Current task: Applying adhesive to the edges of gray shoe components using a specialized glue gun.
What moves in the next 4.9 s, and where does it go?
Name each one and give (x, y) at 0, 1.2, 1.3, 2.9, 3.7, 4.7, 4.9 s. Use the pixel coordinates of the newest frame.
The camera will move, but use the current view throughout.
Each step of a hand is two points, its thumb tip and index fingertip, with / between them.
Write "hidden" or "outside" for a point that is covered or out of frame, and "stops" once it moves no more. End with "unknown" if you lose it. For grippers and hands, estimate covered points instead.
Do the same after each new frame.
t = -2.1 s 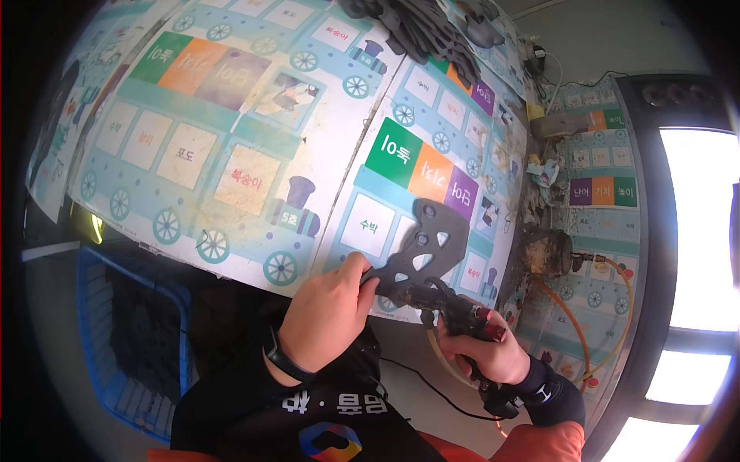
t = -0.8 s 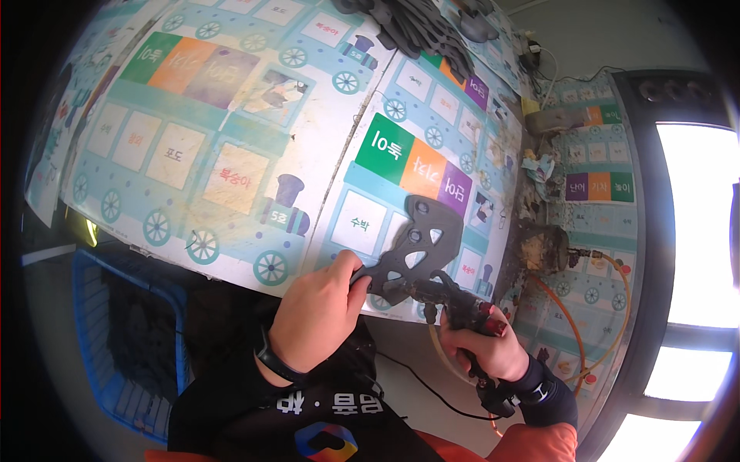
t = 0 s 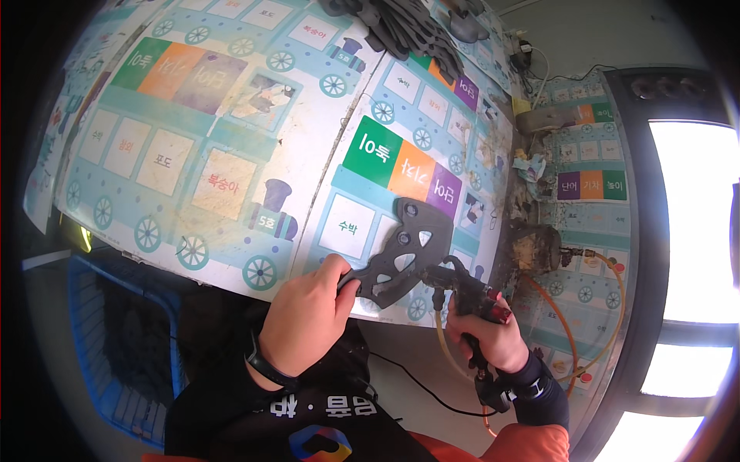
black and red glue gun: (472, 296) (490, 267) (490, 266) (481, 287) (465, 286) (460, 307) (456, 303)
right hand: (454, 322)/(449, 310) (475, 293)/(472, 285) (476, 291)/(474, 283) (463, 310)/(463, 309) (444, 312)/(441, 302) (440, 333)/(439, 324) (438, 332)/(438, 329)

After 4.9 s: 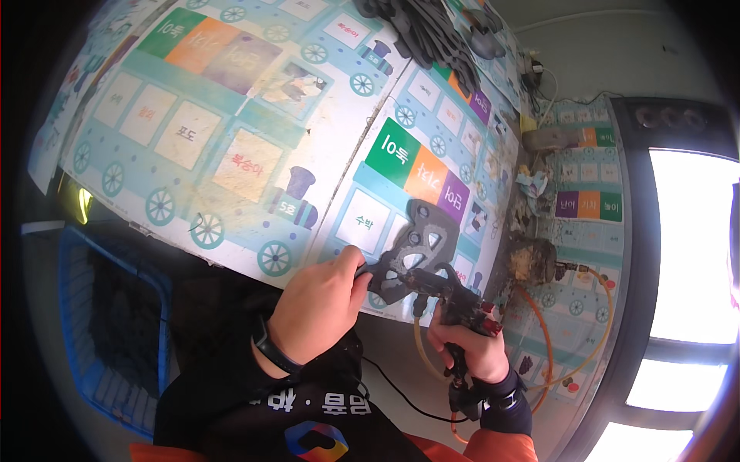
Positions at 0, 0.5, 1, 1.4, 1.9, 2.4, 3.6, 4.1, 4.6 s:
black and red glue gun: (460, 304) (448, 318) (476, 272) (455, 259) (453, 258) (450, 259) (428, 253) (435, 247) (440, 238)
gray shoe component with cutouts: (419, 251) (419, 251) (394, 229) (75, 79) (66, 97) stops
left hand: (364, 278)/(356, 266) (365, 277)/(357, 268) (342, 265)/(336, 245) unknown
right hand: (442, 330)/(441, 327) (428, 345)/(429, 343) (457, 293)/(468, 270) (443, 270)/(463, 260) (438, 265)/(460, 260) (430, 266)/(458, 260) (420, 266)/(437, 262) (424, 264)/(442, 257) (417, 259)/(438, 248)

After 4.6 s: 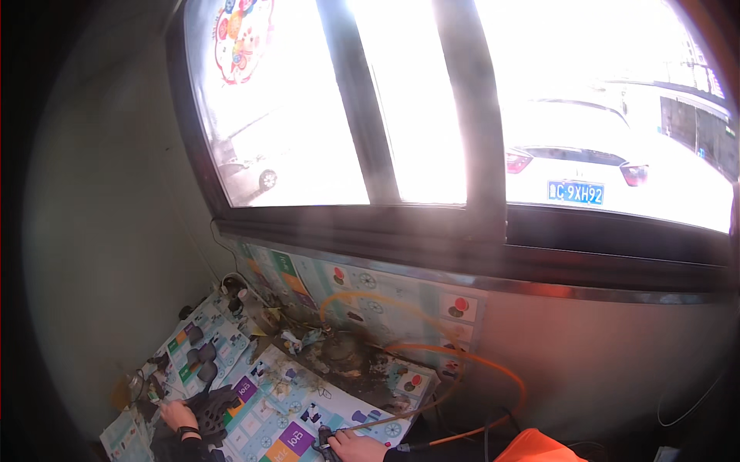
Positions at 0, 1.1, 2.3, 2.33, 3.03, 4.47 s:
black and red glue gun: (326, 445) (351, 408) (341, 457) (343, 457) outside hidden
gray shoe component with cutouts: (210, 408) outside outside outside outside hidden
left hand: (180, 409)/(182, 406) outside outside stops
right hand: (339, 461)/(337, 443) (351, 425)/(342, 415) outside outside outside unknown

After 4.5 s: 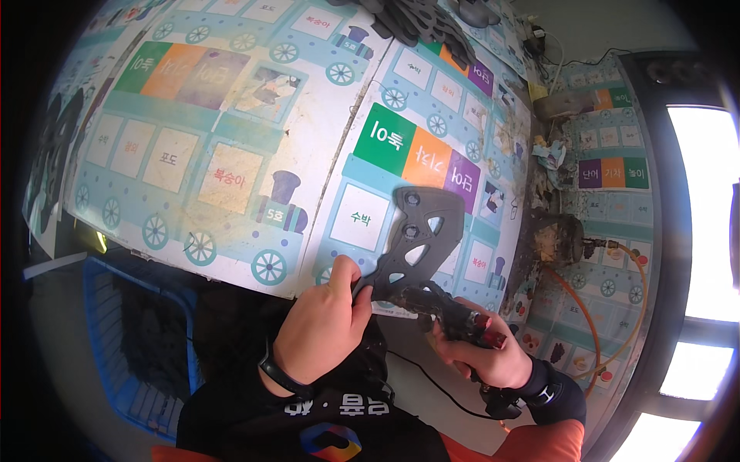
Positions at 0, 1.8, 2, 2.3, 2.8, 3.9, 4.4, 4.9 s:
black and red glue gun: hidden (481, 300) (484, 296) (491, 284) (500, 268) (499, 248) (488, 255) (495, 274)

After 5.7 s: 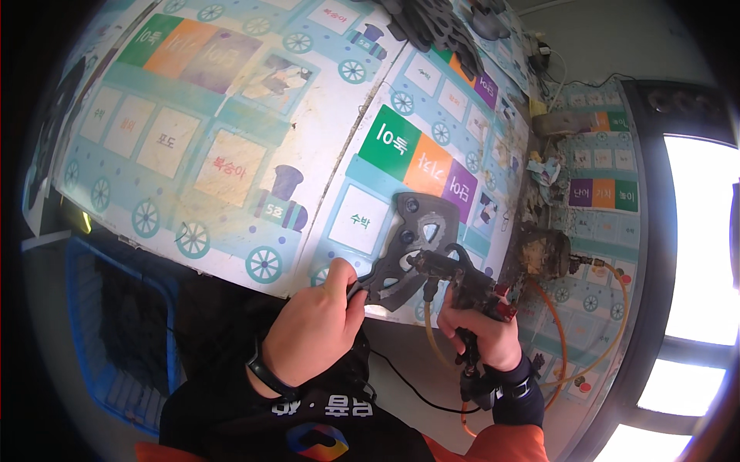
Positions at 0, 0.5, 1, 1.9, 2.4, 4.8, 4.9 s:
black and red glue gun: (473, 288) (463, 297) (466, 312) (453, 315) (481, 324) (451, 249) (451, 250)
gray shoe component with cutouts: (416, 247) (415, 246) (416, 247) (416, 246) (416, 248) (137, 3) (137, 3)
right hand: (452, 314)/(449, 307) (442, 325)/(441, 323) (447, 338)/(445, 335) (433, 342)/(432, 341) (461, 350)/(458, 316) (438, 265)/(459, 260) (436, 265)/(458, 261)

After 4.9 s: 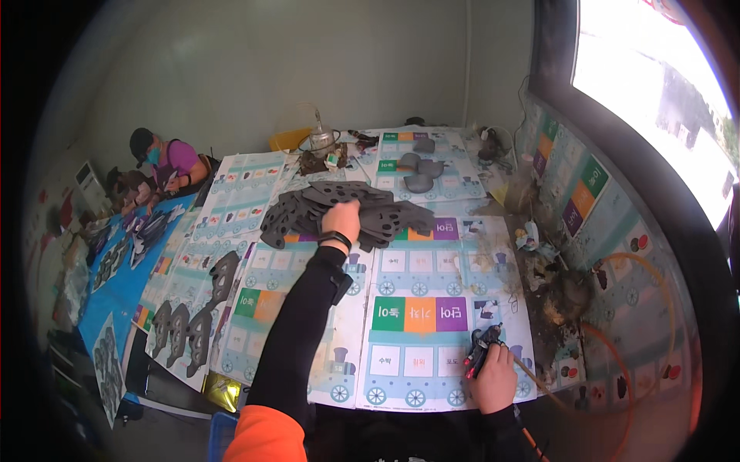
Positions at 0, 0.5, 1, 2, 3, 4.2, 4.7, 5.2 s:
black and red glue gun: (481, 350) (510, 342) (624, 296) (466, 401) (462, 399) (472, 392) (477, 381) (485, 371)
gray shoe component with cutouts: (387, 217) (421, 344) (430, 355) (427, 364) stops
left hand: (355, 209)/(353, 208) (411, 327)/(424, 310) (396, 394)/(387, 379) (402, 398)/(393, 394) stops
right hand: (476, 366)/(491, 354) (499, 355)/(507, 343) (624, 316)/(601, 284) (462, 423)/(451, 411) (456, 424)/(450, 414) (464, 417)/(459, 405) (470, 406)/(466, 396) (477, 394)/(474, 386)

